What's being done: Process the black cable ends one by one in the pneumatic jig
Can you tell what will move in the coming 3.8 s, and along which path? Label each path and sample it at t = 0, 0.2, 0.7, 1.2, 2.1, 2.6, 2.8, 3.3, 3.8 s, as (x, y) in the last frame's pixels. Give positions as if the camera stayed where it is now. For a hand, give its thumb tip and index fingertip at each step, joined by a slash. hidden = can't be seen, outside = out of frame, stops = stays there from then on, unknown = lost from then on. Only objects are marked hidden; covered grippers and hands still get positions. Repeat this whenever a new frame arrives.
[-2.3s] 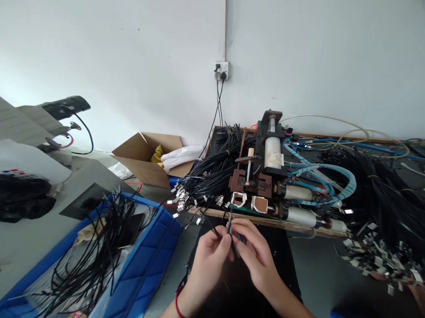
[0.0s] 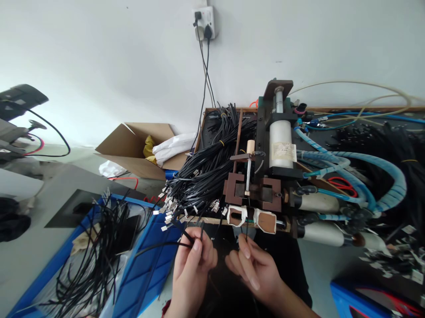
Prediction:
bundle of black cables: (191, 244) (191, 244) (191, 243) (193, 244) (192, 243) (193, 244) (196, 251) (208, 252) (204, 248)
left hand: (199, 238)/(202, 239) (199, 239)/(201, 240) (199, 240)/(201, 240) (202, 240)/(204, 241) (200, 239)/(202, 241) (204, 240)/(205, 242) (214, 243)/(216, 245) (229, 245)/(232, 248) (208, 246)/(212, 239)
right hand: (246, 241)/(249, 260) (246, 240)/(249, 261) (246, 242)/(253, 265) (250, 243)/(257, 266) (244, 241)/(251, 261) stops

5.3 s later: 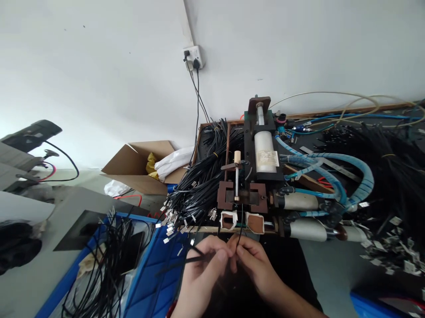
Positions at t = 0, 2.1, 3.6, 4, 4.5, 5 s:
bundle of black cables: (201, 257) (196, 266) (200, 244) (201, 241) (200, 240) (202, 252)
left hand: (222, 249)/(228, 259) (214, 256)/(210, 247) (193, 250)/(209, 241) (198, 244)/(211, 241) (195, 237)/(210, 239) (203, 250)/(208, 255)
right hand: (235, 245)/(229, 257) (226, 272)/(228, 284) (246, 254)/(244, 268) (246, 252)/(243, 264) (244, 251)/(240, 263) (234, 278)/(252, 280)

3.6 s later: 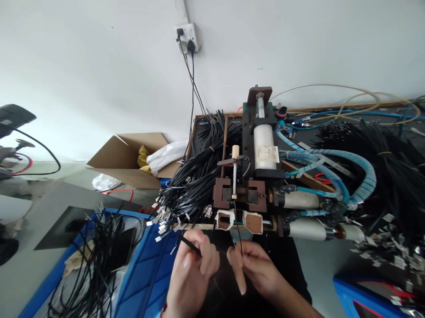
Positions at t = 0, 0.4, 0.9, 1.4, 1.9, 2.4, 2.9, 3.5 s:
bundle of black cables: (193, 247) (194, 244) (194, 242) (196, 255) (213, 274) (216, 269) (215, 266) (211, 271)
left hand: (186, 255)/(204, 244) (191, 247)/(206, 243) (189, 238)/(204, 240) (197, 254)/(202, 259) (209, 250)/(216, 257) (189, 228)/(200, 225) (194, 228)/(200, 232) (193, 231)/(197, 235)
right hand: (243, 255)/(240, 268) (243, 252)/(239, 264) (240, 252)/(236, 263) (229, 277)/(247, 279) (223, 272)/(221, 277) (231, 254)/(227, 273) (240, 249)/(234, 263) (232, 243)/(227, 262)

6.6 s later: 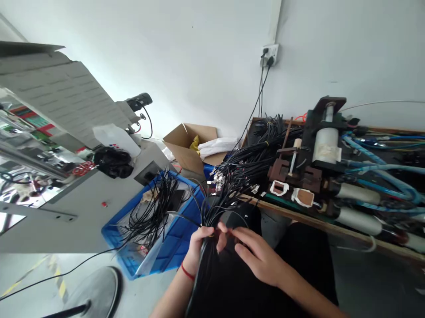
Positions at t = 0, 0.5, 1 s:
bundle of black cables: (211, 231) (245, 222) (255, 223)
left hand: (213, 226)/(223, 234) (253, 244)/(248, 228) unknown
right hand: (234, 242)/(223, 235) (247, 244)/(241, 241) (240, 238)/(240, 226)

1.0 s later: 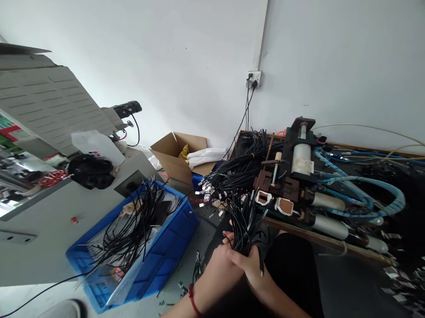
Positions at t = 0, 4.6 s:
right hand: (228, 251)/(228, 238) (285, 253)/(284, 252)

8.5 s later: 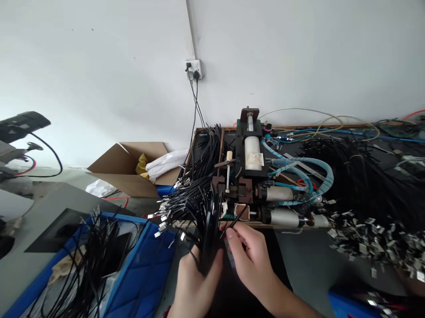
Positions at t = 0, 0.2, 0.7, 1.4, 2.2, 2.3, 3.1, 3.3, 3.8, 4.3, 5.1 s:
bundle of black cables with yellow band: (210, 238) (211, 239) (187, 235) (190, 240) (191, 243) (200, 240) (198, 235) (199, 236) (197, 235) (198, 255) (207, 241)
right hand: (228, 229)/(226, 246) (233, 229)/(232, 249) (230, 227)/(227, 246) (226, 224)/(226, 240) (200, 266)/(213, 282) unknown

